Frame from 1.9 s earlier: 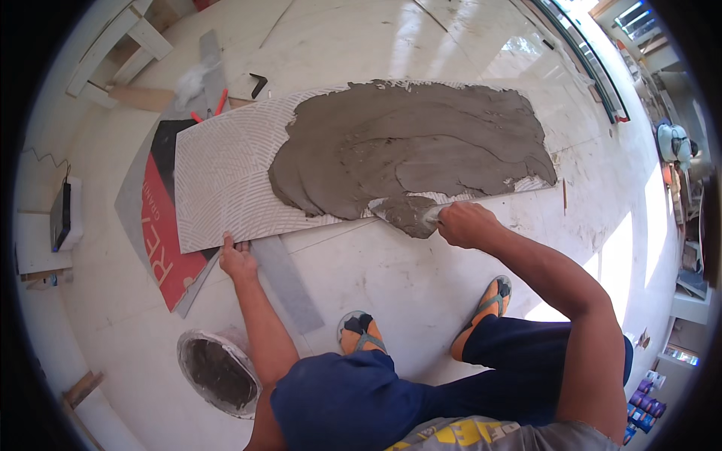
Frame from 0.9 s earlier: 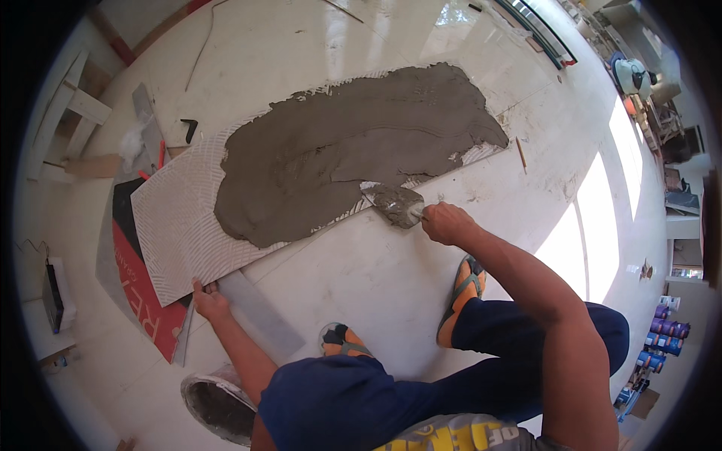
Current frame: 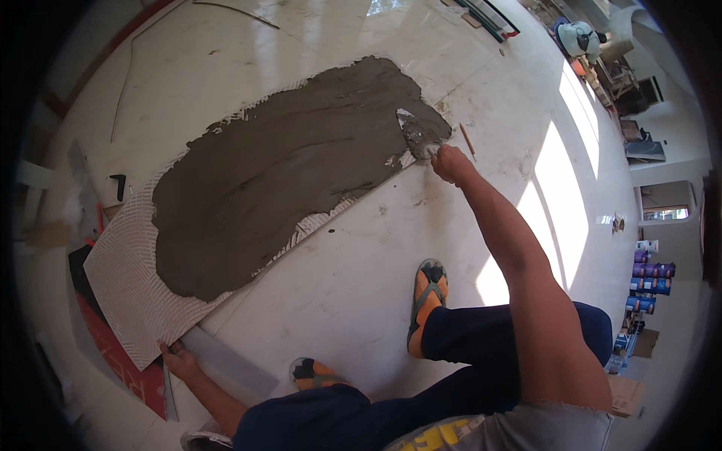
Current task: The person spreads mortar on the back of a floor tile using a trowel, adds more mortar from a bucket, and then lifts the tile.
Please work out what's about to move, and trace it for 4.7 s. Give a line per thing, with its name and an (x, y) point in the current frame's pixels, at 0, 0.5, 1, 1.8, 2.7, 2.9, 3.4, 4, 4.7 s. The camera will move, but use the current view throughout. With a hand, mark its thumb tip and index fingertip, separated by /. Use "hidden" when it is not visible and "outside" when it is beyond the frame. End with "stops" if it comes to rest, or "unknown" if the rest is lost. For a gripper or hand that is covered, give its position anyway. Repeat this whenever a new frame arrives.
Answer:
pointed metal trowel with wooden handle: (422, 140) (419, 155) (269, 251) (310, 181) (318, 162) (272, 183) (201, 284) (194, 244) (196, 302)
left hand: (160, 340)/(162, 336) (166, 341)/(167, 333) (162, 338)/(165, 333) (163, 338)/(167, 329) (161, 357)/(164, 353) (164, 358)/(166, 354) (173, 360)/(176, 357) (175, 367)/(179, 366) (176, 365)/(181, 363)
right hand: (433, 158)/(442, 158) (430, 171)/(435, 183) (289, 267)/(305, 271) (318, 205)/(327, 211) (328, 174)/(337, 184) (289, 196)/(300, 205) (218, 294)/(233, 289) (217, 233)/(223, 232) (215, 312)/(229, 307)

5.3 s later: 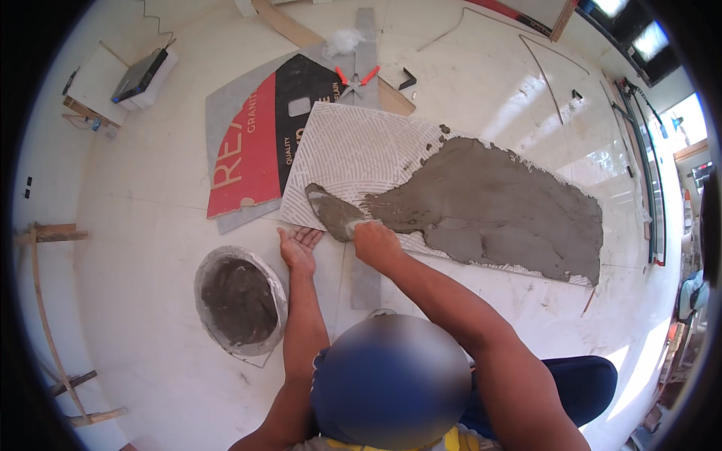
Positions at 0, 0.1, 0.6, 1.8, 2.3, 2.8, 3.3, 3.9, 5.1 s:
pointed metal trowel with wooden handle: (343, 220) (360, 231) (341, 196) (355, 221) (420, 220) (351, 199) (342, 146) (403, 167) (478, 226)
left hand: (277, 227)/(302, 223) (277, 228)/(303, 223) (276, 228)/(302, 222) (287, 229)/(310, 224) (310, 246)/(325, 245) (308, 247)/(323, 236) (301, 246)/(323, 235) stops
right hand: (364, 240)/(364, 241) (384, 253)/(386, 254) (364, 204)/(366, 206) (360, 245)/(365, 256) (453, 225)/(456, 227) (381, 184)/(388, 184) (368, 147)/(370, 149) (427, 178)/(434, 173) (499, 217)/(503, 210)

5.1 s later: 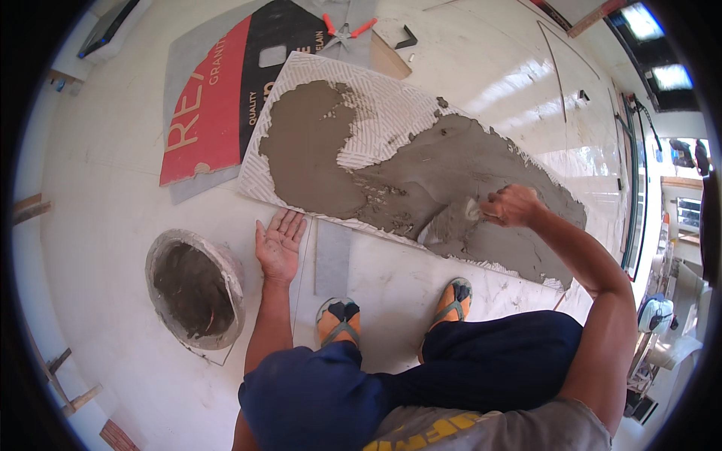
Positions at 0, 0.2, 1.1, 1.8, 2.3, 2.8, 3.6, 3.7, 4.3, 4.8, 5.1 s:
pointed metal trowel with wooden handle: (460, 216) (424, 199) (364, 162) (373, 153) (358, 155) (436, 221) (463, 217) (492, 217) (568, 230) (510, 167) (430, 123)
left hand: (255, 221)/(288, 208) (253, 224)/(285, 210) (251, 227)/(285, 213) (253, 223)/(287, 209) (250, 226)/(285, 212) (250, 221)/(285, 208) (240, 222)/(273, 210) (240, 221)/(274, 210) (244, 219)/(278, 210) (241, 222)/(276, 212) (248, 223)/(283, 212)
right hand: (486, 211)/(490, 204) (462, 190)/(465, 187) (393, 174)/(402, 174) (410, 162)/(413, 163) (384, 166)/(391, 164) (463, 226)/(474, 222) (472, 247)/(477, 248) (497, 242)/(500, 245) (572, 247)/(570, 255) (521, 186)/(514, 200) (445, 145)/(449, 150)

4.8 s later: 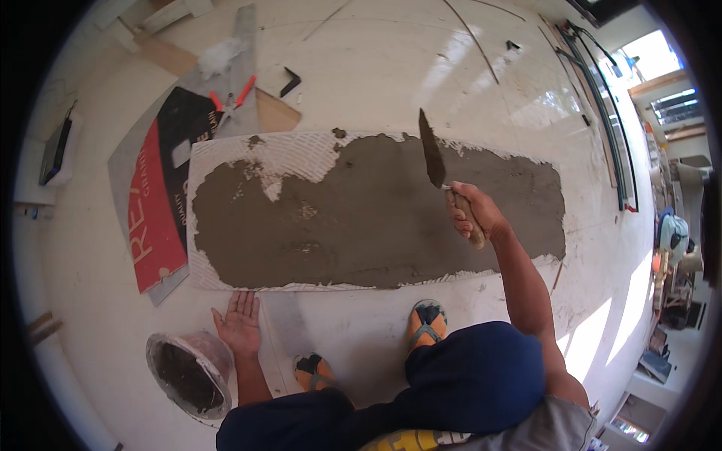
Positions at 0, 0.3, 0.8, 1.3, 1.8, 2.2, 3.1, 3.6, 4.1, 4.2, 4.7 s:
pointed metal trowel with wooden handle: (435, 169) (335, 159) (334, 167) (371, 177) (323, 188) (442, 172) (374, 250) (540, 251) (516, 269) (521, 266) (550, 245)
left hand: (211, 308)/(239, 288) (216, 307)/(244, 287) (217, 303)/(246, 284) (215, 305)/(243, 284) (213, 299)/(240, 281) (217, 301)/(241, 287) (218, 297)/(241, 283) (217, 306)/(240, 292) (215, 315)/(235, 300) (212, 315)/(231, 301) (220, 323)/(242, 317)
right hand: (455, 184)/(453, 201) (357, 176)/(367, 177) (353, 188)/(364, 190) (385, 196)/(395, 208) (352, 210)/(355, 211) (450, 196)/(449, 194) (396, 274)/(403, 274) (535, 269)/(538, 273) (517, 286)/(513, 297) (523, 282)/(519, 295) (545, 254)/(543, 264)

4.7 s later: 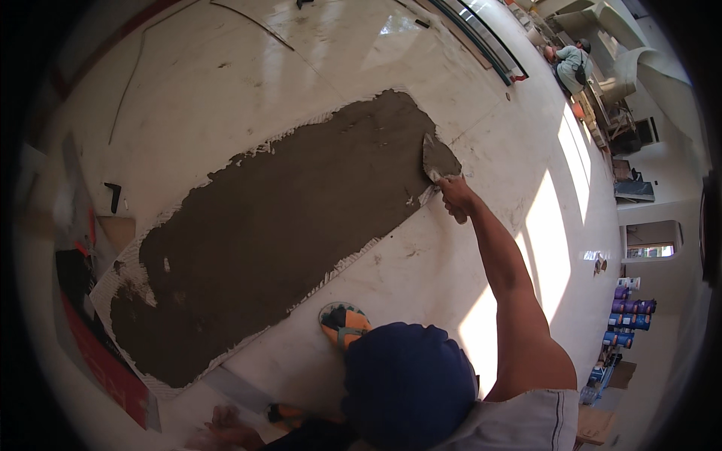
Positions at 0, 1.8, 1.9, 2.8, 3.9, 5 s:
pointed metal trowel with wooden handle: (434, 167) (236, 208) (225, 216) (199, 306) (167, 320) (189, 312)
left hand: (201, 419)/(213, 403) (309, 408)/(321, 417) (308, 408)/(320, 416) (286, 414)/(307, 416) (289, 406)/(308, 413) (289, 402)/(308, 409)
right hand: (435, 179)/(439, 189) (257, 218)/(272, 224) (247, 228)/(263, 232) (223, 308)/(236, 299) (177, 307)/(191, 298) (211, 305)/(218, 297)

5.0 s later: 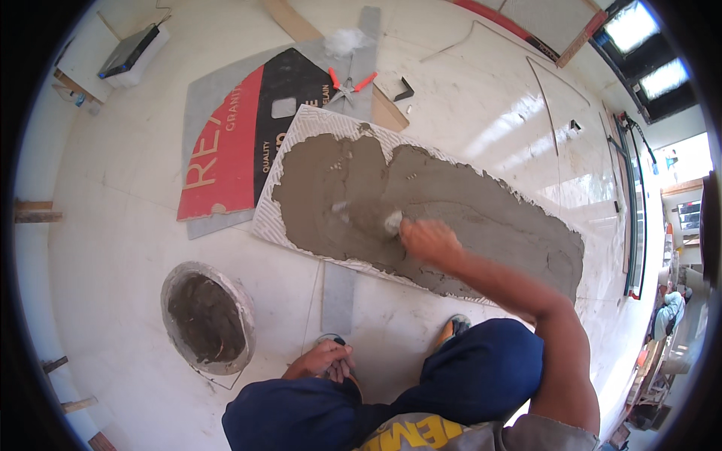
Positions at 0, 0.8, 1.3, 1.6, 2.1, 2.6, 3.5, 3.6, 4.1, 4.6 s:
pointed metal trowel with wooden handle: (380, 219) (439, 191) (345, 156) (350, 191) (342, 143) (366, 138) (297, 203) (293, 216) (301, 258) (326, 145)
left hand: (349, 347)/(350, 366) (349, 348)/(349, 366) (357, 354)/(353, 367) (375, 369)/(368, 361) (375, 363)/(368, 354) (372, 361)/(366, 354) stops
right hand: (407, 235)/(414, 236) (452, 213)/(458, 223) (357, 174)/(367, 186) (370, 208)/(380, 208) (367, 148)/(374, 143) (377, 150)/(388, 150) (314, 214)/(330, 219) (309, 230)/(324, 230) (324, 265)/(333, 263) (346, 157)/(356, 154)

